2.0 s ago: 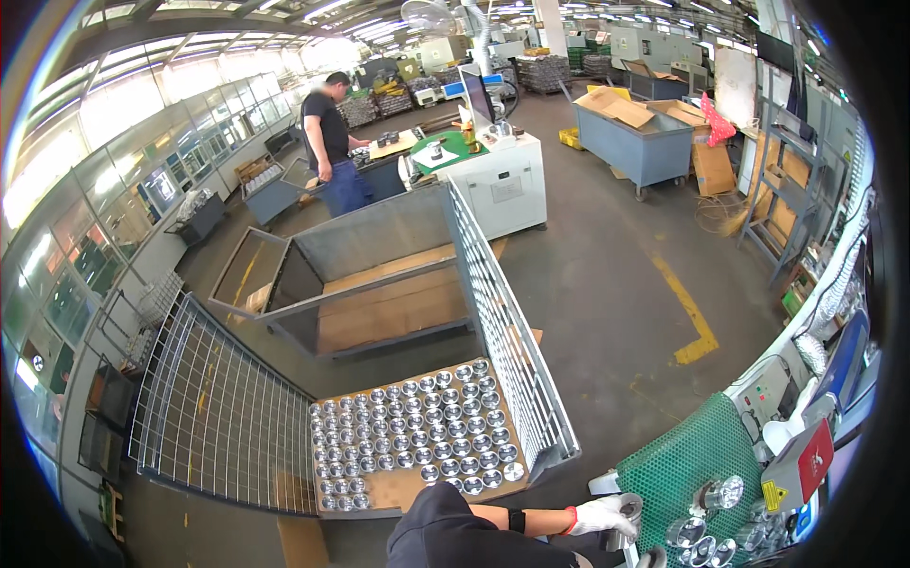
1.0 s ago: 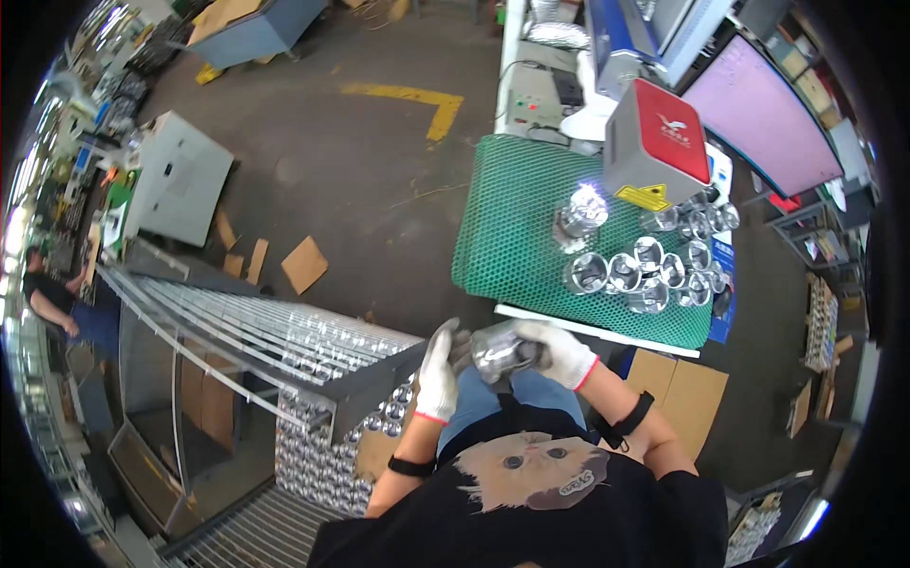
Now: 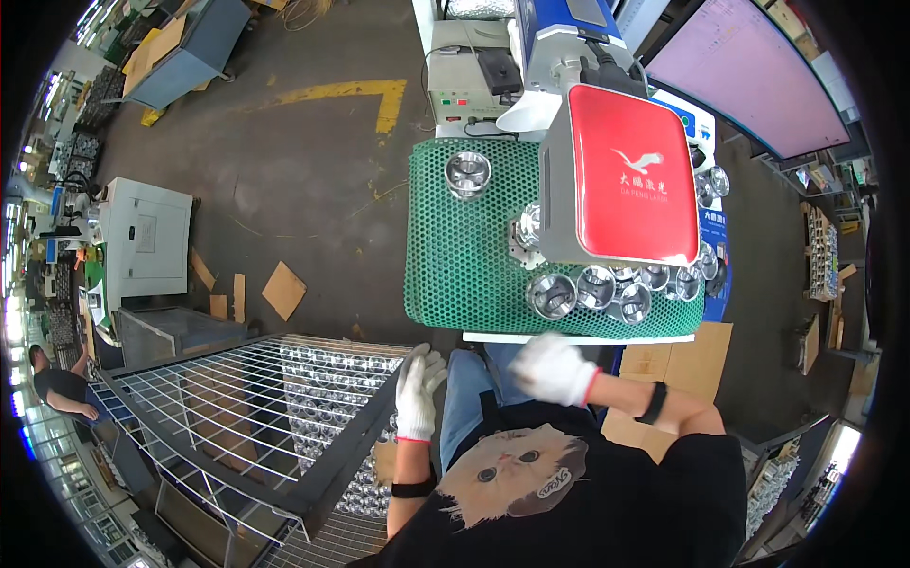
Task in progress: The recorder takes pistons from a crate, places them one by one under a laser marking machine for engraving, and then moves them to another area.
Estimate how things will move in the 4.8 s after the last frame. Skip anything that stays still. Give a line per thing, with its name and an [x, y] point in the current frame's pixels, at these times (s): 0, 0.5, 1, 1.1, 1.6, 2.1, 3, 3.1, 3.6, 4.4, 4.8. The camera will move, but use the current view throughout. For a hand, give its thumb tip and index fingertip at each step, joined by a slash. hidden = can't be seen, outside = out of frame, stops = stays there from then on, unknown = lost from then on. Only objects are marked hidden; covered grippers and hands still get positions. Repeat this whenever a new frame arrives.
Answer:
shiny aluminum piston: [530, 224] [530, 224] [530, 224] [530, 224] [525, 212] [441, 379] [448, 399] [459, 396] [501, 405] [460, 217] [463, 220]
shiny aluminum piston: [552, 295] [506, 351] [488, 379] [519, 361] [598, 324] [534, 220] [537, 233] stops
left hand: [415, 359]/[423, 347] [430, 361]/[446, 350] [495, 406]/[483, 378] [529, 395]/[512, 380] [551, 233]/[526, 199] [439, 377]/[425, 358] [455, 395]/[434, 364] [478, 403]/[445, 360] [430, 362]/[453, 338] [405, 389]/[418, 377] [442, 352]/[452, 341]
right hand: [523, 377]/[531, 372] [518, 350]/[517, 338] [533, 328]/[490, 346] [559, 316]/[516, 333] [617, 303]/[604, 295] [518, 239]/[534, 209] [534, 296]/[549, 270] [513, 363]/[506, 349] [532, 356]/[505, 361] [464, 230]/[462, 223] [543, 378]/[540, 366]

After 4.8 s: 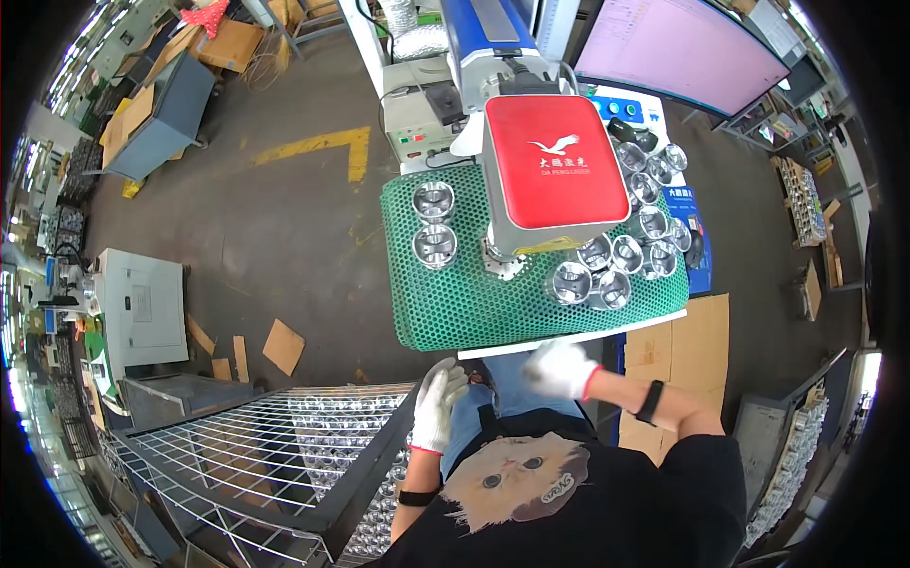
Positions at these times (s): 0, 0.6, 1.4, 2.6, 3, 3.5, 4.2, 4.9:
shiny aluminum piston: [496, 239] [496, 239] [502, 230] [436, 439] [434, 410] [476, 422] [436, 286] [433, 288]
shiny aluminum piston: [570, 283] [469, 419] [575, 355] [495, 235] [510, 240] stops
left hand: [439, 372]/[447, 361] [433, 380]/[464, 372] [533, 270]/[510, 227] [441, 435]/[422, 415] [471, 411]/[398, 369] [456, 398]/[480, 387] [424, 395]/[437, 383] [438, 369]/[449, 358]
right hand: [542, 381]/[537, 371] [491, 421]/[481, 407] [585, 334]/[576, 332] [490, 237]/[494, 212] [527, 320]/[529, 292] [495, 409]/[485, 395] [448, 281]/[452, 288] [597, 315]/[600, 309]

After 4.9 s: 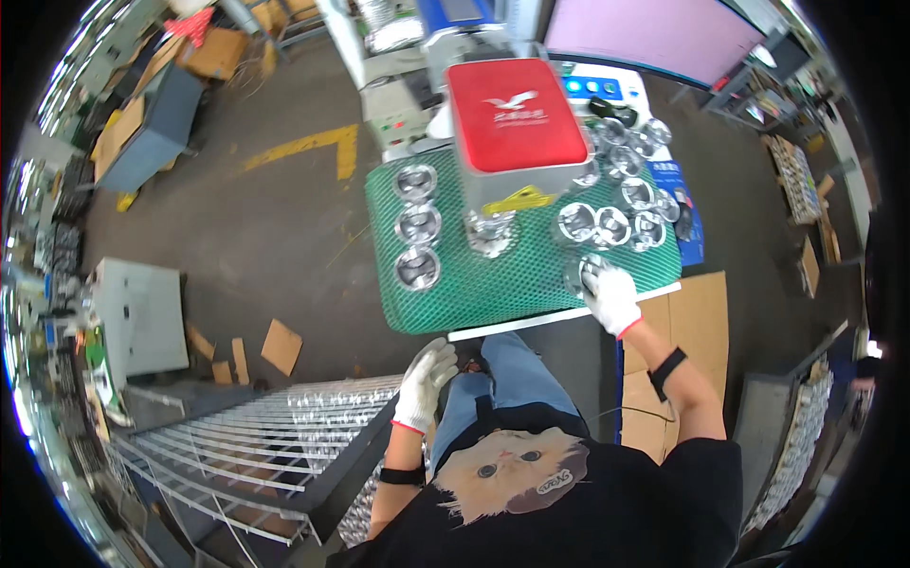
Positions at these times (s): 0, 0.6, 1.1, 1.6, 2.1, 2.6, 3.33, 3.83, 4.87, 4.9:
shiny aluminum piston: [489, 222] [489, 222] [461, 267] [433, 312] [431, 412] [433, 390] [485, 358] [462, 273] [454, 276] [454, 276]
shiny aluminum piston: [587, 275] [440, 359] [579, 310] [487, 213] [473, 217] [483, 215] stops
shiny aluminum piston: [574, 223] [574, 223] [574, 223] [574, 223] [574, 223] [574, 223] [574, 223] [574, 223] [452, 371] [452, 369]
left hand: [426, 352]/[438, 341] [414, 374]/[428, 330] [516, 230]/[492, 202] [447, 314]/[417, 294] [432, 410]/[417, 395] [424, 384]/[419, 369] [447, 370]/[467, 363] [423, 372]/[437, 364] [417, 368]/[448, 327] [418, 366]/[443, 325]
right hand: [584, 289]/[587, 282] [471, 320]/[461, 325] [590, 292]/[579, 292] [489, 230]/[495, 198] [470, 231]/[470, 204] [498, 276]/[501, 249] [497, 352]/[492, 344] [475, 278]/[488, 276] [477, 337]/[465, 334] [475, 332]/[463, 331]

